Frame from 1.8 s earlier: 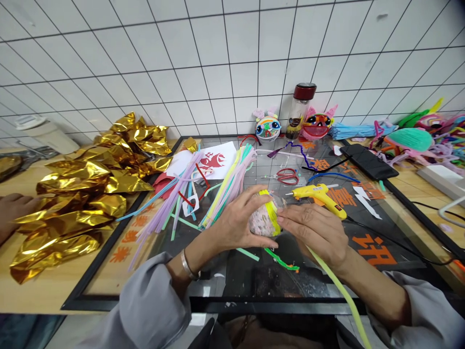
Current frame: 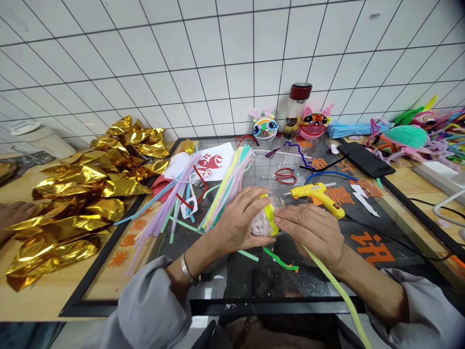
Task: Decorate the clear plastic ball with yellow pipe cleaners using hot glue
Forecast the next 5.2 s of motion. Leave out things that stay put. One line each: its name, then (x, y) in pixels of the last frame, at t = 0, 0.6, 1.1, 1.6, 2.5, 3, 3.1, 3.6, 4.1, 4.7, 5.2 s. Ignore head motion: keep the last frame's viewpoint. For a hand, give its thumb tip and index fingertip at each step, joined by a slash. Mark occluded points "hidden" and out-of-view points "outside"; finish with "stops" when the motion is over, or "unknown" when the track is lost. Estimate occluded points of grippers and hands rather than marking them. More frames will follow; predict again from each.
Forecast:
long yellow pipe cleaner: (331, 277) (327, 274) (325, 271) (327, 266) (326, 263) (326, 253) (325, 252) stops
yellow hot glue gun: (318, 196) (318, 196) (318, 196) (318, 196) (316, 184) (316, 181) (314, 181) (310, 183) stops
left hand: (277, 241)/(274, 203) (275, 237)/(276, 204) (274, 235)/(275, 200) (273, 233)/(272, 201) (273, 231)/(269, 197) stops
right hand: (288, 227)/(275, 226) (288, 229)/(275, 223) (285, 223)/(273, 212) (322, 183)/(317, 171) (316, 193)/(327, 183) (317, 190)/(332, 192) (315, 191)/(330, 193) (309, 192)/(325, 197) (306, 192)/(323, 197) (307, 192)/(324, 199) (311, 192)/(329, 203)

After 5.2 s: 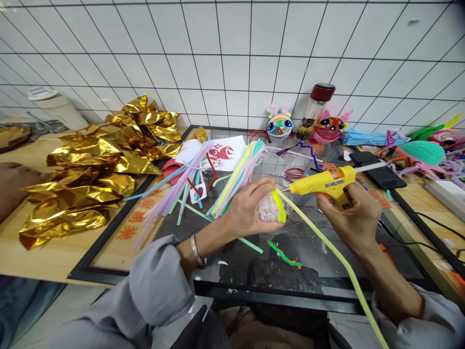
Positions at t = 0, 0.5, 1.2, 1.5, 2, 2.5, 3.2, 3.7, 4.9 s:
long yellow pipe cleaner: (333, 249) (335, 251) (333, 253) (336, 251) (333, 250) (332, 252) (332, 253) (340, 252) (352, 252)
yellow hot glue gun: (328, 182) (331, 184) (330, 184) (330, 184) (329, 186) (329, 185) (331, 179) (320, 196) (331, 195)
right hand: (323, 193)/(342, 206) (327, 197)/(342, 207) (326, 196)/(342, 207) (328, 196)/(346, 209) (330, 197)/(344, 209) (329, 196)/(345, 210) (325, 191)/(341, 198) (318, 198)/(334, 209) (301, 214)/(291, 214)

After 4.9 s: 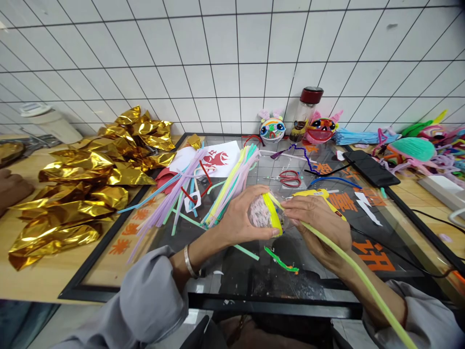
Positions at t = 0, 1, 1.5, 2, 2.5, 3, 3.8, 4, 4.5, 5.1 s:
long yellow pipe cleaner: (344, 255) (334, 264) (325, 266) (323, 268) (324, 268) (327, 271) (326, 272) (322, 274) stops
left hand: (278, 233)/(272, 194) (276, 236)/(274, 195) (278, 234)/(274, 196) (278, 237)/(274, 198) (277, 237)/(275, 198) (278, 239)/(280, 201) stops
right hand: (293, 219)/(283, 219) (289, 228)/(281, 228) (287, 228)/(280, 227) (283, 230)/(278, 226) (283, 229)/(278, 225) (286, 227)/(275, 223) (283, 227)/(274, 218) (282, 227)/(272, 217) (284, 228)/(274, 218) (285, 226)/(276, 219)

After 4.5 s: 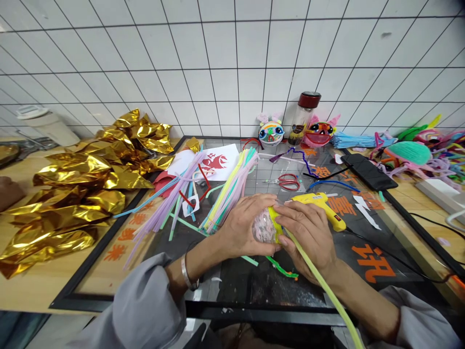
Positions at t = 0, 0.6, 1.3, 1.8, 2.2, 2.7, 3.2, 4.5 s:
clear plastic ball with yellow band: (267, 226) (268, 225) (269, 223) (268, 226) (269, 226) (270, 226) (265, 217) (264, 214)
long yellow pipe cleaner: (320, 279) (323, 282) (324, 282) (325, 283) (326, 283) (322, 283) (323, 269) (327, 265)
left hand: (275, 243)/(280, 205) (278, 245)/(279, 207) (277, 243)/(276, 199) (277, 244)/(280, 205) (278, 245)/(282, 208) (278, 248)/(281, 207) (272, 238)/(267, 196) (272, 226)/(261, 194)
right hand: (283, 234)/(273, 223) (284, 232)/(275, 224) (284, 231)/(274, 224) (285, 230)/(275, 224) (283, 229)/(274, 223) (279, 231)/(276, 212) (276, 235)/(283, 205) (316, 207)/(326, 200)

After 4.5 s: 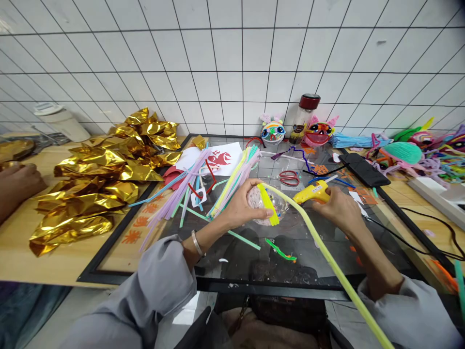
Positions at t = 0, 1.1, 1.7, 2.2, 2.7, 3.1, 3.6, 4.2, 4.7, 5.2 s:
long yellow pipe cleaner: (322, 247) (325, 238) (328, 240) (326, 236) (328, 236) (334, 232) (337, 233) stops
yellow hot glue gun: (315, 193) (304, 176) stops
right hand: (314, 201)/(324, 195) (300, 186)/(313, 185) (301, 187)/(312, 186) (299, 187)/(307, 187) (298, 186)/(309, 187) stops

